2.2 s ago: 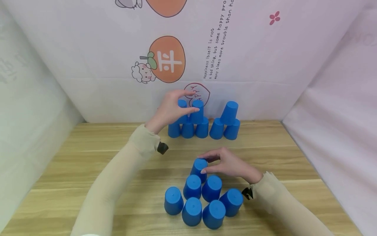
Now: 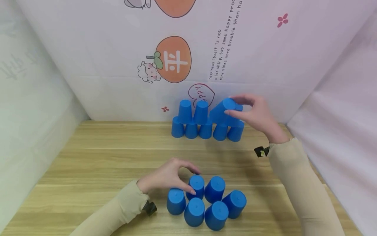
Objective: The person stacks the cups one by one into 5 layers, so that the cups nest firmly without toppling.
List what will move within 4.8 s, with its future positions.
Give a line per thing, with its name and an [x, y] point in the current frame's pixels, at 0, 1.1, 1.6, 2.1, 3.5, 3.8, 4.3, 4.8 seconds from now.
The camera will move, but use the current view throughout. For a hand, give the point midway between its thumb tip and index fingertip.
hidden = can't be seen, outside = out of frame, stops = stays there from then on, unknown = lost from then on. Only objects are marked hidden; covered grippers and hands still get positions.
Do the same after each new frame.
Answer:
blue plastic cup: [196, 187] [195, 186] [196, 187] [195, 186] [196, 186] [195, 186] [195, 186] [194, 162]
left hand: [202, 182] [201, 183] [201, 183] [201, 183] [201, 183] [201, 183] [201, 182] [198, 156]
right hand: [232, 105] [224, 100] [222, 105] [223, 105] [222, 157] [218, 176] [217, 184] [217, 184]

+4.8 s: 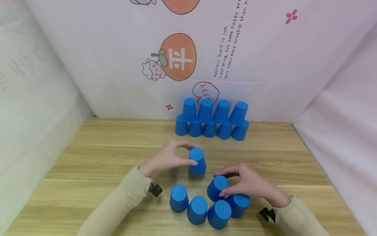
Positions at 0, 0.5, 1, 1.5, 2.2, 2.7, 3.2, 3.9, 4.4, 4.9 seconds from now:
blue plastic cup: [197, 161] [200, 122] [201, 87] [200, 91] stops
left hand: [202, 155] [201, 116] [205, 78] [206, 81] [205, 79] [203, 73] [200, 96] [196, 152] [189, 186] [188, 198]

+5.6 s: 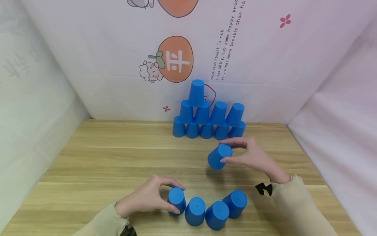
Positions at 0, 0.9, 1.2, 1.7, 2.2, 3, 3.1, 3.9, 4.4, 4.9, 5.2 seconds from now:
blue plastic cup: [220, 157] [231, 96] [229, 91] [216, 94] stops
blue plastic cup: [235, 204] [235, 204] [235, 204] [235, 204] [235, 204] [235, 204] [235, 204] [234, 203] [234, 181] [240, 138] [242, 124]
right hand: [225, 151] [240, 87] [236, 79] [221, 84] [222, 84] [233, 153] [233, 162] [238, 195] [237, 175] [246, 135] [248, 120]

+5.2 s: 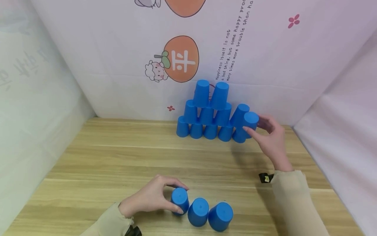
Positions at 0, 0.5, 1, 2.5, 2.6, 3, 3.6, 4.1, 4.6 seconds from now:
blue plastic cup: [247, 125] [245, 106] [239, 96] stops
blue plastic cup: [180, 201] [180, 201] [180, 200] [180, 155] [183, 144] [197, 106] [218, 67] [216, 69] [217, 71]
left hand: [189, 199] [190, 199] [190, 199] [186, 153] [189, 143] [203, 102] [223, 61] [221, 61] [222, 64]
right hand: [254, 121] [251, 99] [246, 88] [239, 126] [234, 138] [227, 165] [230, 202] [225, 209] [223, 212]

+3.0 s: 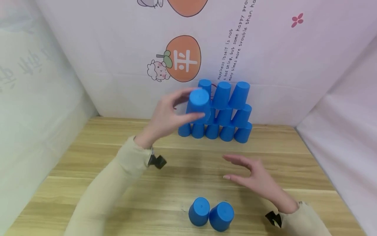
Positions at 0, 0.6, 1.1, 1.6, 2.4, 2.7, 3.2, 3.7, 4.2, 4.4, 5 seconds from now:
blue plastic cup: [199, 106] [220, 67] [219, 68] [220, 71] stops
blue plastic cup: [221, 216] [221, 216] [222, 216] [222, 215] [232, 179] [239, 151] [253, 105] [252, 75] [242, 71] [240, 72] [239, 72]
blue plastic cup: [199, 212] [199, 212] [199, 212] [199, 212] [199, 212] [199, 212] [199, 212] [200, 211] [203, 206] [203, 196] [199, 158]
left hand: [205, 102] [225, 60] [223, 61] [224, 64] [214, 75] [216, 121] [207, 195] [207, 209] [210, 205] [210, 197] [205, 157]
right hand: [228, 165] [231, 202] [226, 209] [225, 212] [237, 176] [245, 147] [259, 101] [259, 68] [248, 63] [246, 64] [249, 67]

